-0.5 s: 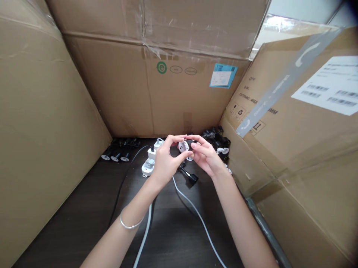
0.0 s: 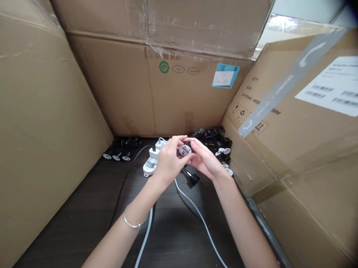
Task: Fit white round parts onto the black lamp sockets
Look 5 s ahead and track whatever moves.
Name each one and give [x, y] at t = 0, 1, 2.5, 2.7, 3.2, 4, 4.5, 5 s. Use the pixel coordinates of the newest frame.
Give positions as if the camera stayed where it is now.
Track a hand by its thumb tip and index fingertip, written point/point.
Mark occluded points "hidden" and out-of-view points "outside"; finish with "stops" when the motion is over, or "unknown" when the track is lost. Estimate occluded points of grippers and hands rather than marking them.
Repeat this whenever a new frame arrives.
black lamp socket with branched arm: [181, 150] [185, 150] [186, 153] [186, 147] [187, 146] [187, 145] stops
left hand: [190, 153]/[184, 148] [189, 148]/[188, 145] [191, 155]/[193, 141] [190, 156]/[192, 140] [191, 157]/[191, 137] [193, 155]/[190, 132] stops
right hand: [191, 142]/[186, 142] [188, 146]/[183, 145] [189, 145]/[181, 148] [187, 150]/[181, 146] [189, 147]/[185, 143] [189, 146]/[185, 141] [189, 149]/[184, 141] [191, 147]/[186, 140]

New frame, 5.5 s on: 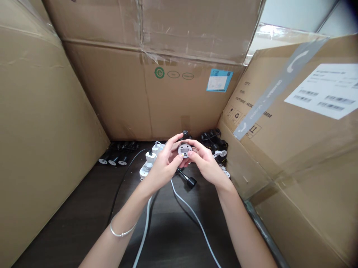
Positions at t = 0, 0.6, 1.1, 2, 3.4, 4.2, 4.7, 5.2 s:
black lamp socket with branched arm: [185, 145] [186, 146] [186, 146] [183, 153] [183, 151] [185, 154] [139, 134] [130, 151]
white round part: [185, 150] [184, 152] [185, 152] [183, 159] [183, 157] [185, 160] [138, 137] [129, 155]
left hand: [185, 155]/[185, 135] [183, 151]/[183, 135] [184, 151]/[184, 135] [189, 159]/[189, 144] [188, 160]/[186, 147] [188, 161]/[185, 151] [146, 143]/[139, 132] [136, 157]/[132, 150]
right hand: [187, 152]/[181, 144] [187, 150]/[183, 145] [187, 149]/[182, 142] [183, 161]/[185, 151] [181, 158]/[186, 151] [183, 159]/[187, 157] [183, 158]/[183, 140] [188, 154]/[187, 140]

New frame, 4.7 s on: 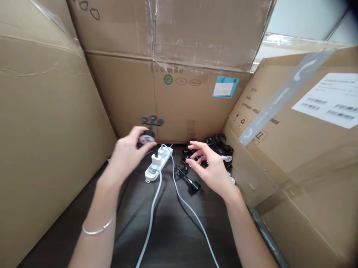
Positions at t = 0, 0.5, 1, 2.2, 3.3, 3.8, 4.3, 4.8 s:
black lamp socket with branched arm: [148, 136] [136, 152] [136, 156] [141, 160] stops
white round part: [147, 139] [136, 156] hidden [139, 164] stops
black lamp socket with branched arm: [196, 186] [196, 186] [196, 186] [196, 159] [180, 152] [190, 157] [190, 159] [188, 159]
white round part: hidden hidden [218, 180] [218, 180] [217, 180] [206, 156] [200, 155] [190, 154]
left hand: [154, 145]/[148, 134] [142, 158]/[139, 152] [139, 163]/[137, 158] [191, 157]/[193, 144] [183, 149]/[180, 152] [190, 159]/[186, 156] [192, 162]/[192, 154] [191, 160]/[189, 154]
right hand: [189, 160]/[189, 144] [194, 157]/[193, 144] [203, 154]/[203, 154] [197, 149]/[196, 155] [218, 181]/[217, 177] [207, 158]/[203, 147] [196, 156]/[204, 158] [195, 160]/[189, 155]

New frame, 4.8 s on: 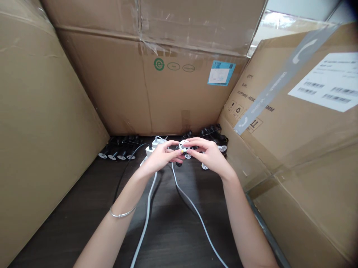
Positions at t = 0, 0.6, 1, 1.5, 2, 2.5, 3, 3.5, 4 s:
white round part: [184, 145] [184, 145] [182, 150] [184, 149] [185, 151] [185, 151] [186, 152] [182, 149] [183, 149]
right hand: [189, 150]/[183, 146] [187, 154]/[184, 147] [187, 158]/[186, 150] [187, 154]/[183, 146] [185, 154]/[183, 149] [187, 150]/[183, 147] [188, 150]/[182, 147] [187, 150]/[182, 146] [185, 151]/[181, 147]

